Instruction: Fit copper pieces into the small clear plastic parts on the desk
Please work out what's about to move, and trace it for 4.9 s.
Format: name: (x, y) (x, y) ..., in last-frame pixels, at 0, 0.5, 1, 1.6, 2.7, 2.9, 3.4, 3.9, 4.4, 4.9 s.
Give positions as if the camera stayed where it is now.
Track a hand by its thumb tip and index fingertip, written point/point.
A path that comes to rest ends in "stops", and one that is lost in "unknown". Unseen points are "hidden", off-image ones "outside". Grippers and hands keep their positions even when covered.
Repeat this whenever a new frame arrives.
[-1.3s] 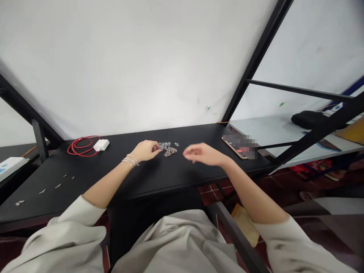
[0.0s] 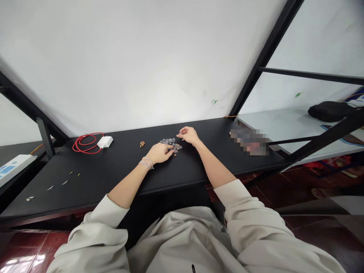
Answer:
small clear plastic part: hidden hidden hidden hidden hidden hidden (176, 144) (173, 140) (172, 139) (174, 137)
left hand: (173, 151)/(174, 150) (169, 150)/(171, 149) (168, 146)/(169, 144) (169, 147)/(170, 144) (168, 145)/(170, 142) (168, 145)/(169, 141) (168, 145)/(171, 142) (171, 142)/(171, 141) stops
right hand: (177, 136)/(179, 133) (178, 146)/(178, 140) (176, 147)/(176, 142) (175, 147)/(176, 142) (176, 146)/(176, 141) (174, 145)/(176, 145) (175, 146)/(176, 146) (170, 140)/(173, 142) (169, 140)/(173, 140) (172, 137)/(175, 138)

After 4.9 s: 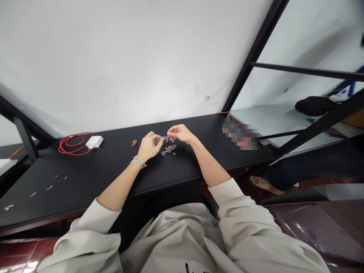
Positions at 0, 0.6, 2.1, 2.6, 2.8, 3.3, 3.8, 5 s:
small copper piece: (174, 153) (174, 153) (174, 153) (175, 155) (173, 153) (163, 153) (163, 156) (136, 144)
left hand: (163, 139)/(162, 140) (166, 149)/(167, 148) (130, 146)/(132, 142) (132, 145)/(131, 141) (132, 142)/(132, 139) (164, 158)/(165, 152) (163, 159)/(165, 155) (134, 147)/(135, 146)
right hand: (165, 135)/(168, 135) (166, 131)/(168, 129) (162, 133)/(164, 131) (175, 155)/(177, 153) (174, 154)/(175, 153) (164, 150)/(163, 155) (163, 153)/(164, 160) (176, 143)/(177, 143)

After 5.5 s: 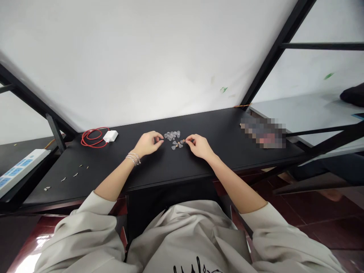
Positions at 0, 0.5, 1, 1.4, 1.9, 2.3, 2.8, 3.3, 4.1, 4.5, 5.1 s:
small clear plastic part: (185, 141) (183, 140) (182, 140) (183, 139) (176, 134) (176, 135) hidden hidden hidden hidden hidden
small clear plastic part: hidden hidden hidden hidden hidden hidden hidden hidden (179, 142) (179, 142) (165, 132)
left hand: (162, 141)/(162, 139) (180, 140)/(182, 141) (178, 140)/(181, 142) (173, 135)/(174, 136) (155, 135)/(156, 132) (156, 135)/(158, 134) (153, 134)/(155, 133) (151, 133)/(152, 133) (147, 140)/(150, 138) (149, 136)/(151, 135) (166, 134)/(165, 134)
right hand: (187, 141)/(185, 142) (186, 141)/(185, 141) (184, 141)/(183, 141) (186, 140)/(184, 139) (177, 134)/(177, 133) (177, 138)/(175, 136) (177, 138)/(174, 135) (180, 136)/(179, 133) (179, 142)/(180, 141) (180, 143)/(181, 142) (163, 127)/(163, 130)

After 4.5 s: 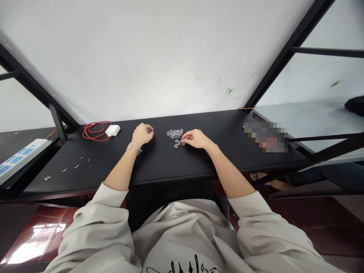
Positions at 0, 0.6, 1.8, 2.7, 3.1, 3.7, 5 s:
small clear plastic part: (181, 140) (169, 129) (184, 132) hidden hidden hidden hidden
left hand: (151, 133)/(153, 132) (170, 131)/(168, 131) (168, 135)/(167, 137) (158, 134)/(158, 133) (158, 136)/(157, 134) (163, 131)/(161, 129) (164, 133)/(162, 132)
right hand: (182, 141)/(183, 141) (166, 124)/(167, 127) (186, 135)/(185, 133) (182, 146)/(185, 143) stops

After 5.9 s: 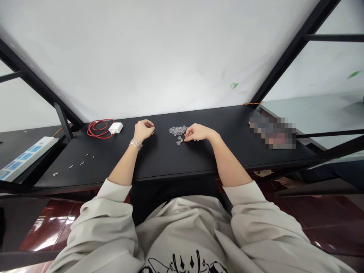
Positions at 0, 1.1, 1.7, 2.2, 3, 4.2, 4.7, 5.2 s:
left hand: (153, 129)/(153, 127) (153, 132)/(154, 131) (153, 131)/(153, 130) (167, 132)/(167, 132) (179, 139)/(180, 139) (175, 140)/(175, 141) stops
right hand: (184, 143)/(187, 140) (182, 132)/(185, 129) (183, 127)/(185, 125) (186, 121)/(186, 120) (183, 131)/(186, 131) (185, 133)/(189, 130) (186, 134)/(188, 130) (188, 135)/(192, 128)

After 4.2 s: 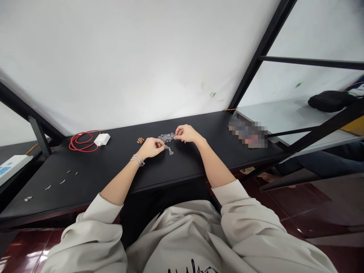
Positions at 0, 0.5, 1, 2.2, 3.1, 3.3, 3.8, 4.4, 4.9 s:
left hand: (164, 147)/(164, 149) (164, 147)/(163, 149) (164, 147)/(164, 148) (148, 134)/(147, 133) (142, 141)/(143, 140) (145, 138)/(146, 138) (163, 146)/(160, 150) (160, 146)/(160, 144) (158, 142)/(158, 140)
right hand: (173, 140)/(176, 137) (174, 141)/(176, 137) (176, 142)/(179, 135) (163, 138)/(164, 139) (167, 150)/(171, 150) (167, 149)/(171, 150) (165, 151)/(168, 151) (163, 150)/(166, 149) (163, 148)/(167, 147)

